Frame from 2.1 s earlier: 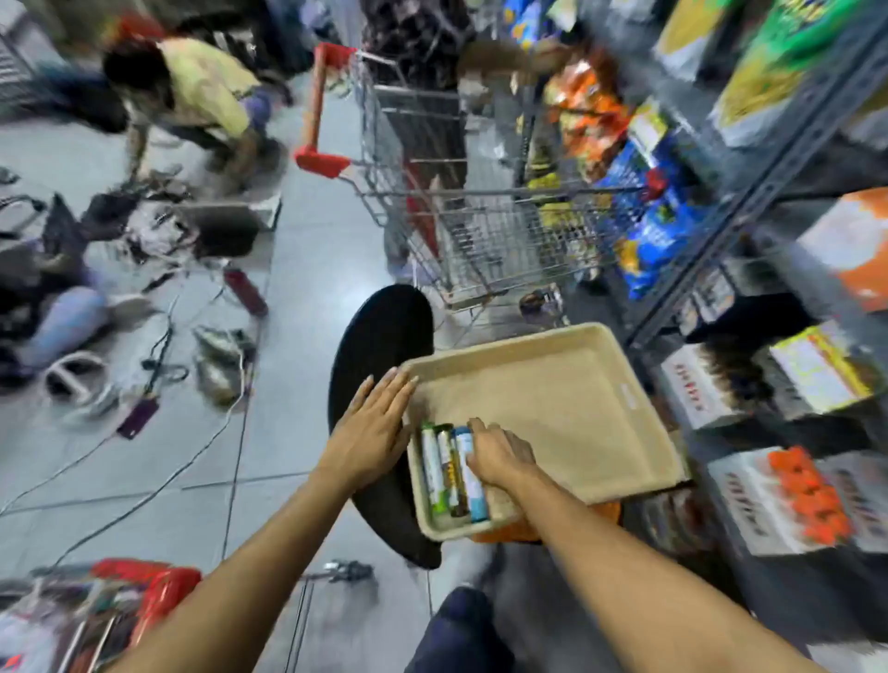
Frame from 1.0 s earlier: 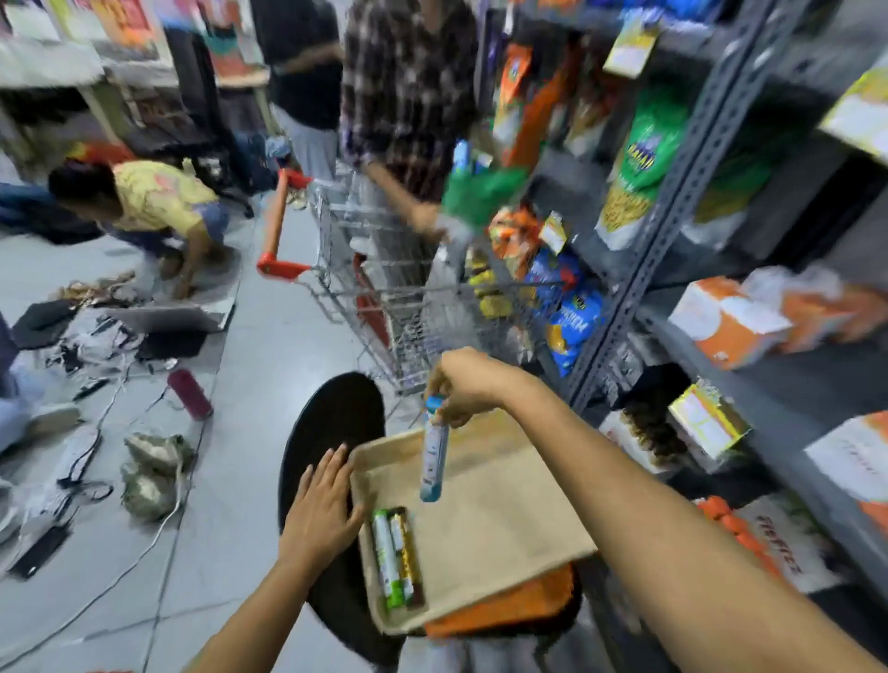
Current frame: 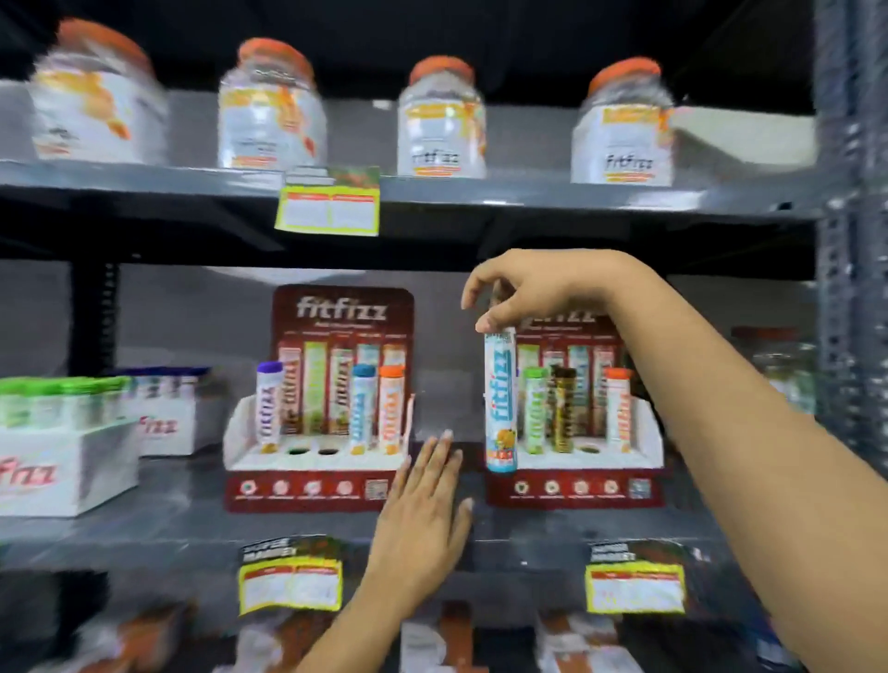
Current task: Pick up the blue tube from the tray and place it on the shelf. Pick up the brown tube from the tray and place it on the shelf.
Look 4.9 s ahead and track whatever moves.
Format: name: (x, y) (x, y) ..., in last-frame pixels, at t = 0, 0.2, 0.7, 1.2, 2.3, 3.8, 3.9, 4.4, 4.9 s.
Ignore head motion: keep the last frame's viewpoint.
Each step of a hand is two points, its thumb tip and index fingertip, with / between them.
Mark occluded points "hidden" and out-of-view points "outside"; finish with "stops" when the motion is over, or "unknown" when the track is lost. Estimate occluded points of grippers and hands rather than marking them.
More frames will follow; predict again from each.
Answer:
blue fitfizz tube: (501, 398) (559, 392) (599, 389) (602, 408) hidden hidden hidden hidden (573, 410)
brown fitfizz tube: hidden hidden hidden hidden hidden hidden hidden (114, 439) (311, 385)
left hand: (468, 498)/(458, 456) (471, 507)/(459, 487) (467, 506)/(461, 497) (463, 501)/(459, 489) outside unknown
right hand: (473, 328)/(464, 313) (530, 332)/(522, 318) (583, 344)/(572, 325) (591, 370)/(571, 340) outside unknown

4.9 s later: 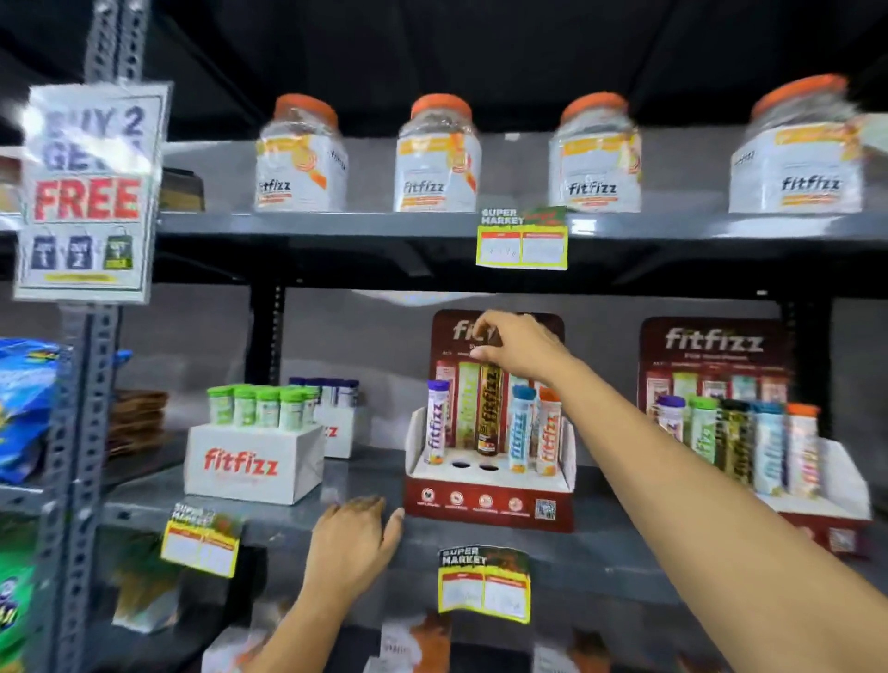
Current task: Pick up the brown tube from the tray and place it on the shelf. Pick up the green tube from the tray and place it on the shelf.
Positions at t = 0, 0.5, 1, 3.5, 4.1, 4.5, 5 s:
brown fitfizz tube: (488, 405) (491, 423) (488, 432) stops
green fitfizz tube: hidden hidden hidden outside (436, 412) (461, 420) (460, 426)
left hand: (399, 514)/(379, 530) (394, 513)/(379, 536) (369, 540)/(354, 498) outside (383, 477)/(369, 447) (391, 500)/(378, 491) (374, 518)/(380, 530)
right hand: (470, 355)/(474, 340) (482, 378)/(482, 377) (441, 384)/(439, 376) outside (417, 354)/(413, 342) (450, 371)/(445, 357) (450, 384)/(449, 383)

